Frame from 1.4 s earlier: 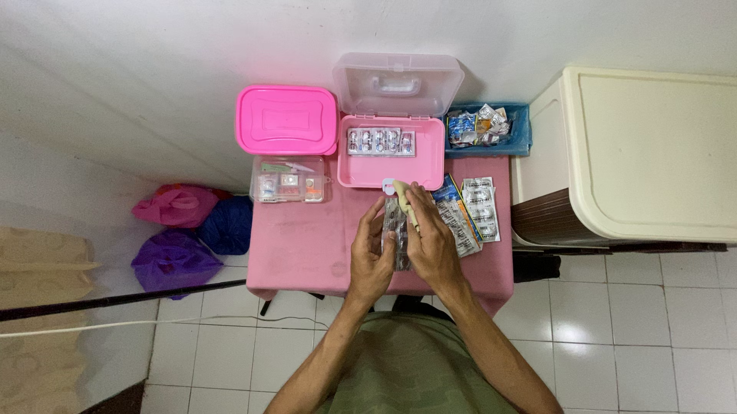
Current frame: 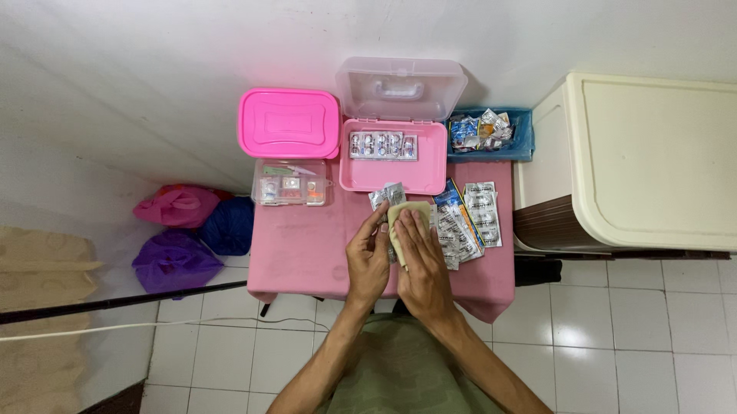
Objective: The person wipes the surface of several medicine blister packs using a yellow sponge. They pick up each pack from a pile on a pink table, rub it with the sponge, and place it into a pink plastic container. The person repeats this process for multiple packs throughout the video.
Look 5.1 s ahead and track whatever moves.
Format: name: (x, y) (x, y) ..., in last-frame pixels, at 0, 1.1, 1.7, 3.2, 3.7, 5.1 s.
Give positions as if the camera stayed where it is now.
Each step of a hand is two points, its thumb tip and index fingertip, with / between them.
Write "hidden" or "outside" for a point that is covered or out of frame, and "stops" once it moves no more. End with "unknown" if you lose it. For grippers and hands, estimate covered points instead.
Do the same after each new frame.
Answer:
yellow sponge cloth: (408, 225) (413, 223) (412, 229) (410, 219) (419, 248) (378, 222)
bunch of silver blister packs: (389, 214) (385, 212) (384, 211) (392, 234) (386, 218) (415, 225)
left hand: (386, 228)/(384, 202) (394, 228)/(388, 200) (389, 228)/(384, 203) (393, 237)/(389, 204) (378, 224)/(373, 197) (370, 218)/(381, 209)
right hand: (413, 259)/(399, 221) (415, 252)/(413, 215) (415, 255)/(414, 221) (413, 244)/(403, 209) (435, 272)/(415, 237) (423, 228)/(421, 219)

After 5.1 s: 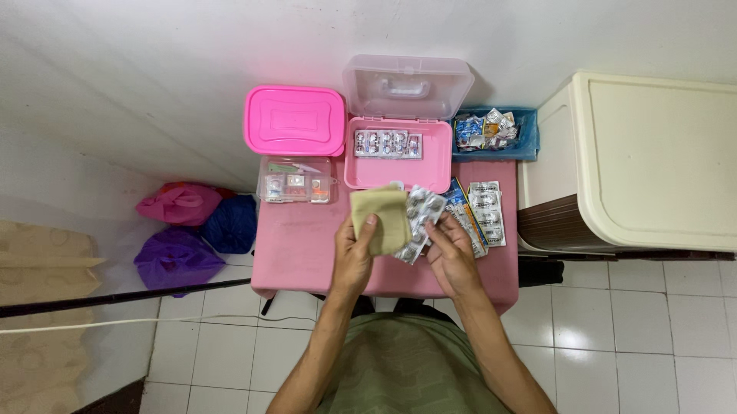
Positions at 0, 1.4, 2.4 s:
yellow sponge cloth: (381, 219) (397, 220) (391, 219)
left hand: (373, 214)/(385, 205) (401, 245)/(407, 198) (383, 243)/(391, 196)
right hand: (426, 225)/(424, 215) (419, 227)/(427, 191) (430, 223)/(443, 192)

